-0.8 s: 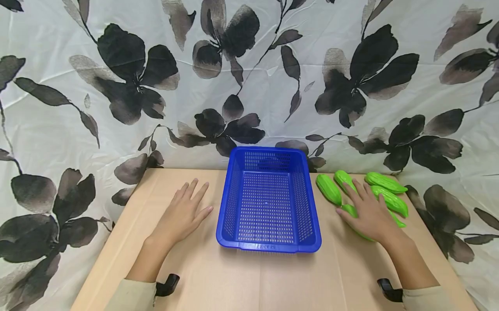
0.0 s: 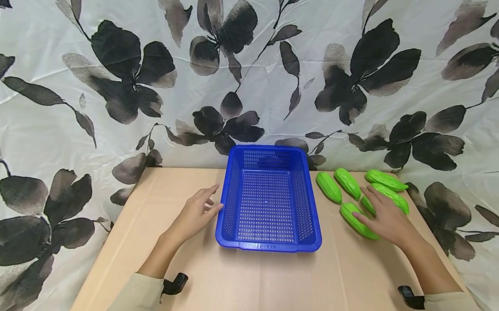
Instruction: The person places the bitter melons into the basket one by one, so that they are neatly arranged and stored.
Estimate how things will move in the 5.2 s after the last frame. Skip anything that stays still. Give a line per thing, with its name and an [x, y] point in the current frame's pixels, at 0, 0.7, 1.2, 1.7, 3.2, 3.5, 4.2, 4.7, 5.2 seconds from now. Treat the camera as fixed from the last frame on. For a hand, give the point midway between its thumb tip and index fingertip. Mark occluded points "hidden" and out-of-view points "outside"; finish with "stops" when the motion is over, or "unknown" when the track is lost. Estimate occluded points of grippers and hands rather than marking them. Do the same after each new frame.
green bitter melon: [358, 221] [358, 221] [357, 218] [356, 218] [338, 189] [328, 181] [295, 179] [274, 181] [258, 193]
right hand: [357, 202] [354, 210] [351, 214] [352, 216] [338, 186] [326, 175] [291, 176] [271, 181] [254, 194]

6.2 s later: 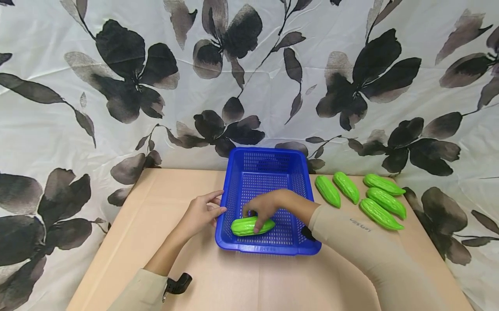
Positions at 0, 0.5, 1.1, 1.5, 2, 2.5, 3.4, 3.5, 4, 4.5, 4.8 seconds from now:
right hand: [247, 229] [250, 236] [250, 241] [249, 240] [245, 234] [242, 217] [286, 181] [294, 178] [324, 172] [330, 178] [328, 181]

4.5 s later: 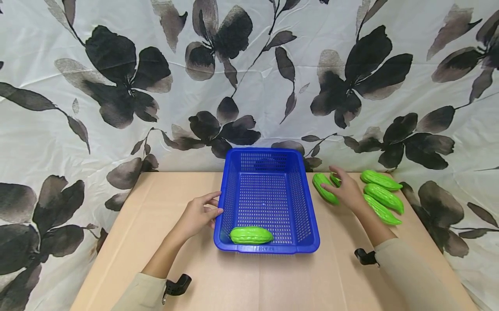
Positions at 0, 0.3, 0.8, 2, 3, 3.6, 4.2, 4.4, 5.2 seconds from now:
green bitter melon: [325, 188] [324, 186] [324, 185] [324, 184] [321, 171] [298, 169] [275, 176] [266, 181] [253, 199]
right hand: [326, 176] [324, 179] [323, 182] [324, 182] [319, 166] [297, 166] [271, 175] [263, 181] [248, 200]

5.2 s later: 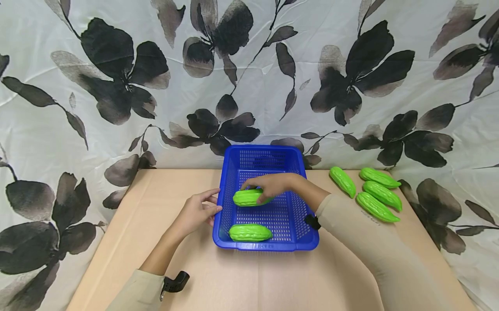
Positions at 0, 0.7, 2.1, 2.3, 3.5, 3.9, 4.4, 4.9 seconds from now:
green bitter melon: [252, 198] [251, 210] [250, 217] stops
right hand: [247, 198] [246, 212] [247, 221] [247, 221] [271, 180] [308, 176] [343, 176] [341, 171]

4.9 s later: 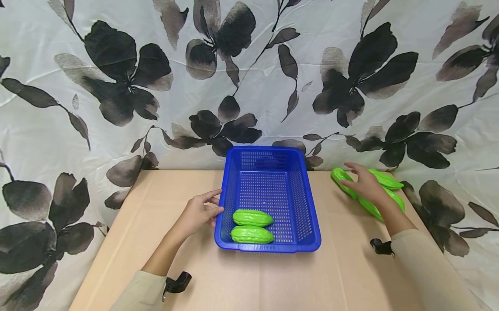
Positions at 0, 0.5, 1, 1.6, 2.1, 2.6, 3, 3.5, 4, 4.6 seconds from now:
green bitter melon: [344, 182] [342, 182] [341, 180] [341, 178] [340, 173] [328, 165] [310, 161] [288, 163] [267, 173] [254, 190]
right hand: [343, 173] [340, 174] [339, 176] [340, 175] [338, 170] [326, 160] [307, 158] [282, 160] [260, 171] [247, 189]

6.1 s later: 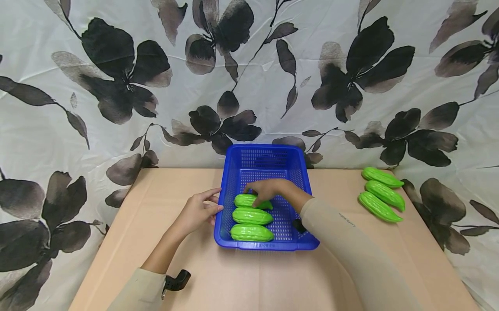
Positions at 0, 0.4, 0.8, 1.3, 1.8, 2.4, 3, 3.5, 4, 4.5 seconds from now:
right hand: [246, 201] [246, 201] [246, 199] [251, 187] [262, 174] [304, 173] [348, 177] [367, 190] [372, 198] [372, 203]

